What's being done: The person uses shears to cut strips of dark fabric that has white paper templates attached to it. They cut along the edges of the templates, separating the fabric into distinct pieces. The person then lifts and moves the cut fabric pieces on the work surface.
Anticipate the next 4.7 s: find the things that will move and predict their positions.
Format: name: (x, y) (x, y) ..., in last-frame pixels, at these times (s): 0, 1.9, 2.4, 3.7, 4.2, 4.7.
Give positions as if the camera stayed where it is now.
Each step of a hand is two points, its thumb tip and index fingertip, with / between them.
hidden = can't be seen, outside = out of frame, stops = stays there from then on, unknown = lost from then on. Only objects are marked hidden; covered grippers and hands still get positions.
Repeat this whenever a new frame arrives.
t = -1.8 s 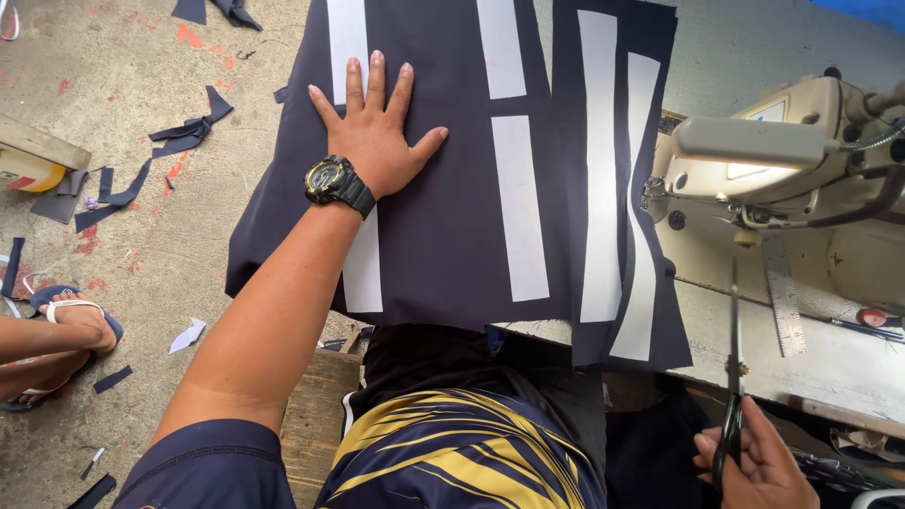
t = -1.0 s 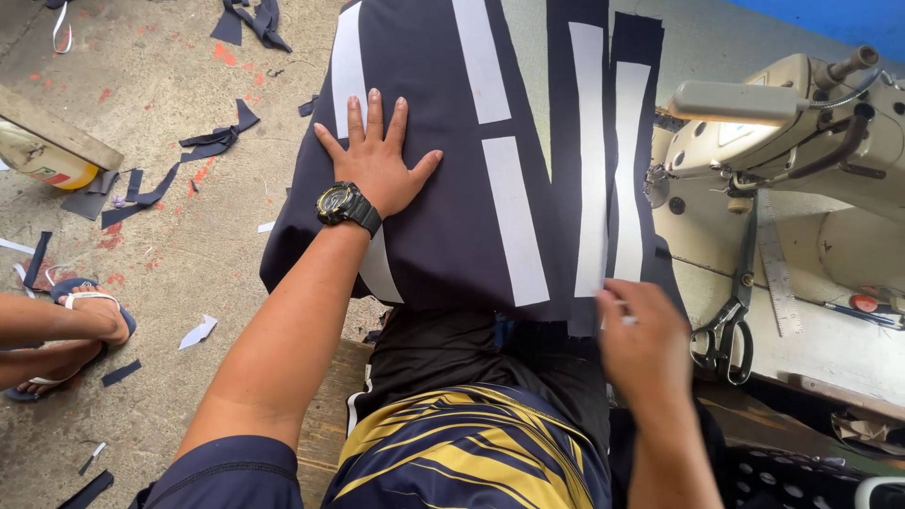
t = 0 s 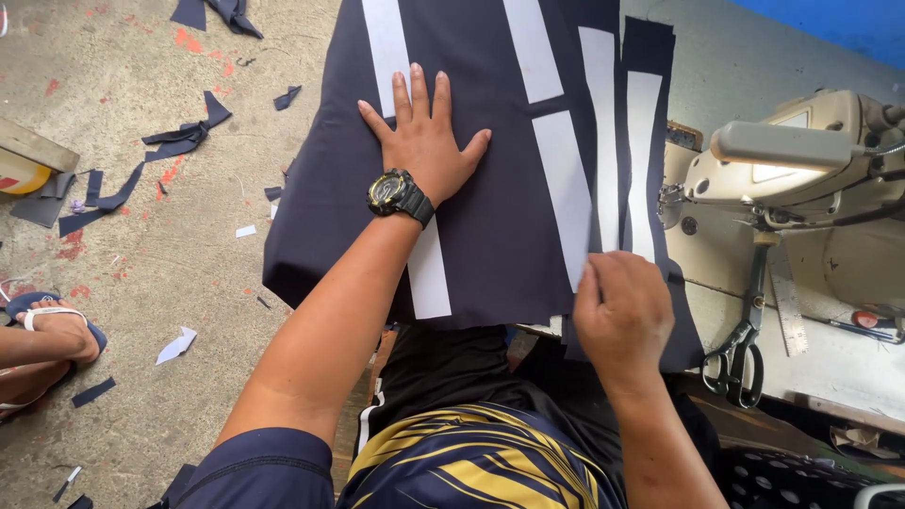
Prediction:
large dark fabric sheet with white templates: (460, 177) (395, 106) (334, 92) outside outside (383, 86)
dark fabric strip with curved white template: (605, 163) (605, 163) (504, 186) (585, 193) stops
left hand: (487, 131)/(440, 75) (159, 188)/(159, 141) (83, 41)/(87, 7) unknown
right hand: (601, 265)/(595, 263) outside (450, 232)/(466, 163) (241, 155)/outside (272, 89)/(241, 84) (614, 191)/(597, 152)

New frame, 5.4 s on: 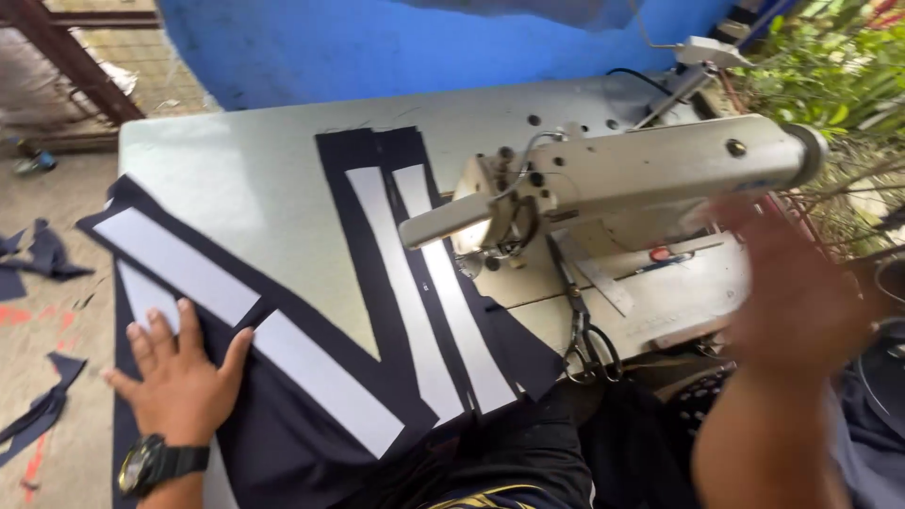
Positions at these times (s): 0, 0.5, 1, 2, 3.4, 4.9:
black-handled shears: (578, 311) (578, 311) (578, 311) (577, 296) (428, 360) (377, 446)
large dark fabric sheet with white templates: (247, 382) (233, 361) (231, 358) (201, 343) (251, 305) (247, 296)
left hand: (248, 326)/(182, 300) (250, 321)/(175, 301) (249, 319)/(179, 300) (199, 326)/(136, 302) (270, 313)/(225, 275) (230, 275)/(170, 252)

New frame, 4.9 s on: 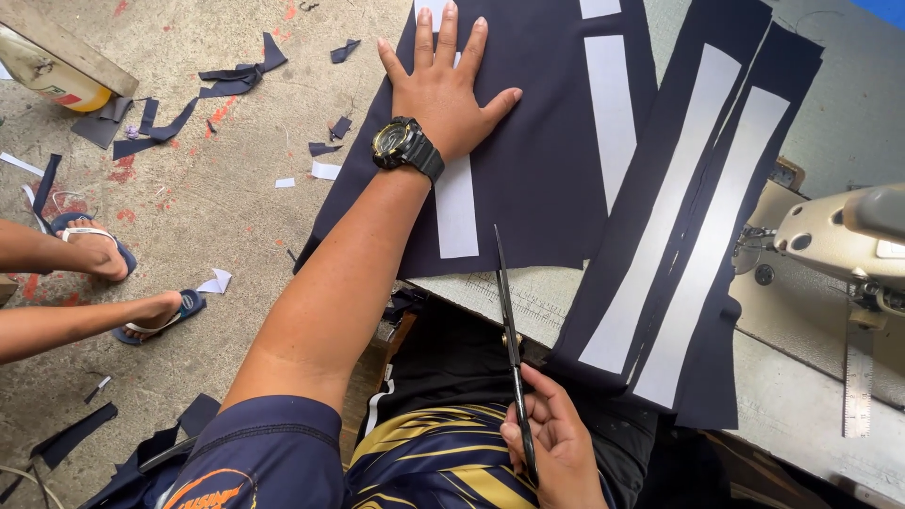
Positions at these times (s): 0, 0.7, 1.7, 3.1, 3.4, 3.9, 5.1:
black-handled shears: (512, 344) (517, 341) (507, 266) (498, 184) (511, 178) (520, 167) (514, 67)
large dark fabric sheet with white templates: (509, 120) (511, 132) (511, 124) (510, 95) (534, 84) (528, 86) (517, 94)
left hand: (519, 88)/(482, 18) (520, 90)/(485, 21) (500, 72)/(472, 21) (506, 40)/outside (574, 45)/outside outside outside
right hand: (504, 425)/(523, 367) (509, 423)/(527, 366) (499, 342)/(515, 293) (483, 244)/(504, 204) (491, 242)/(515, 206) (500, 234)/(523, 200) (495, 123)/(520, 99)

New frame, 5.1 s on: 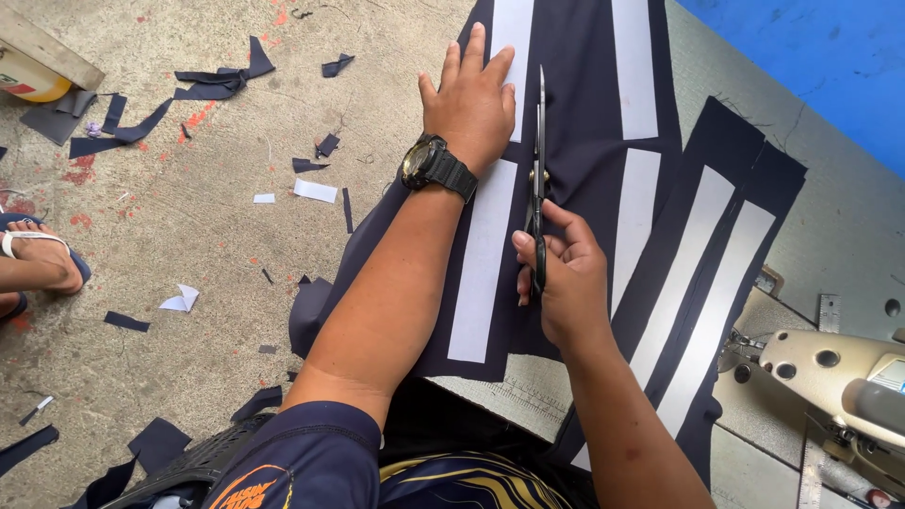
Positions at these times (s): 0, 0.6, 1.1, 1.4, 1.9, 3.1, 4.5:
black-handled shears: (539, 181) (543, 147) (548, 100) (544, 102) (550, 75) (545, 37) (709, 243)
large dark fabric sheet with white templates: (530, 184) (524, 178) (528, 170) (527, 167) (526, 170) (512, 190) (519, 196)
left hand: (508, 88)/(511, 52) (508, 88)/(511, 51) (507, 89)/(511, 49) (508, 90)/(510, 50) (512, 94)/(508, 50) (555, 179)/(518, 64) (651, 204)/(652, 139)
right hand: (518, 238)/(539, 204) (523, 200)/(545, 167) (532, 152)/(551, 126) (525, 153)/(545, 123) (532, 126)/(553, 98) (527, 78)/(547, 59) (667, 288)/(700, 266)

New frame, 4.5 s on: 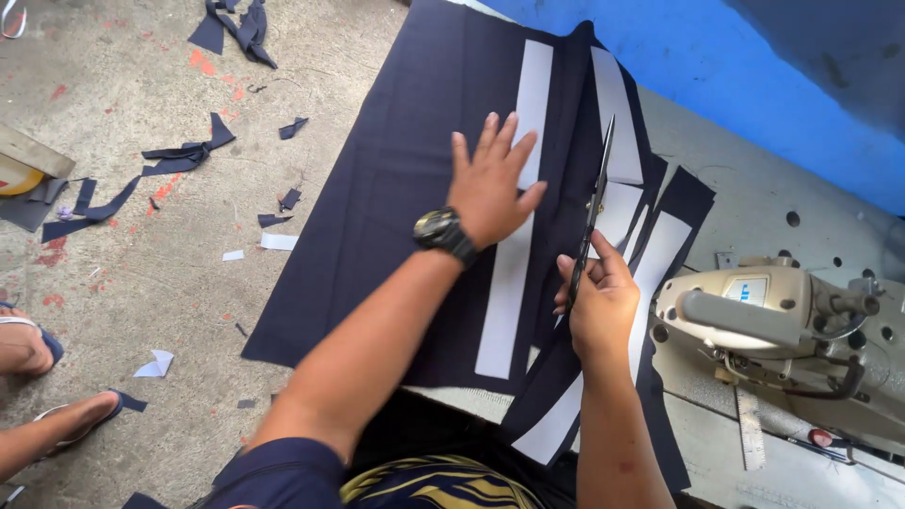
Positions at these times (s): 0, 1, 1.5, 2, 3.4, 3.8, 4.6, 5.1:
black-handled shears: (593, 212) (550, 300) (589, 341) (529, 389) (440, 447) (432, 410) (426, 355) (423, 308)
large dark fabric sheet with white templates: (431, 198) (424, 218) (452, 211) (435, 213) (418, 252) (417, 248) (420, 227) (420, 228)
left hand: (541, 188)/(529, 134) (507, 206)/(486, 152) (593, 241)/(598, 194) (495, 216)/(482, 160) (458, 194)/(447, 151) (440, 184)/(441, 145) (418, 171)/(422, 130) (406, 161)/(406, 120)
right hand: (566, 255)/(593, 234) (535, 360)/(557, 323) (566, 409)/(594, 365) (520, 479)/(542, 418) outside/(448, 477) (417, 498)/(438, 443) (411, 424)/(431, 377) (408, 367)/(429, 328)

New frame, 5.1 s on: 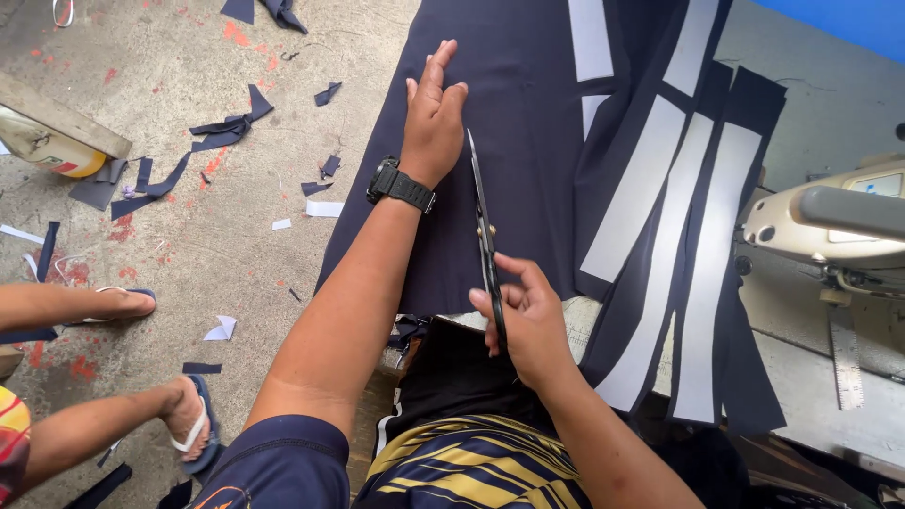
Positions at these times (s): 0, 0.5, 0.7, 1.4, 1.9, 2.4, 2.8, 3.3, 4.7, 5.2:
black-handled shears: (485, 238) (503, 220) (494, 215) (485, 180) (474, 136) (465, 107) (456, 64) (444, 26) (704, 374) (853, 349)
large dark fabric sheet with white templates: (474, 163) (470, 143) (463, 149) (457, 151) (451, 155) (453, 160) (445, 157) (433, 165) (387, 204) (303, 326)
left hand: (457, 87)/(456, 43) (492, 259)/(487, 204) (507, 300)/(503, 247) (516, 310)/(505, 251) (521, 322)/(518, 263) (519, 326)/(520, 263) (521, 334)/(521, 270) (522, 344)/(523, 278) (435, 265)/(441, 244) (185, 327)/(217, 321)
right hand: (474, 296)/(491, 261) (503, 271)/(511, 243) (493, 267)/(505, 240) (482, 226)/(496, 200) (466, 182)/(485, 158) (459, 147)/(479, 125) (447, 103)/(461, 88) (432, 69)/(449, 52) (693, 455)/(718, 396) (830, 397)/(855, 367)

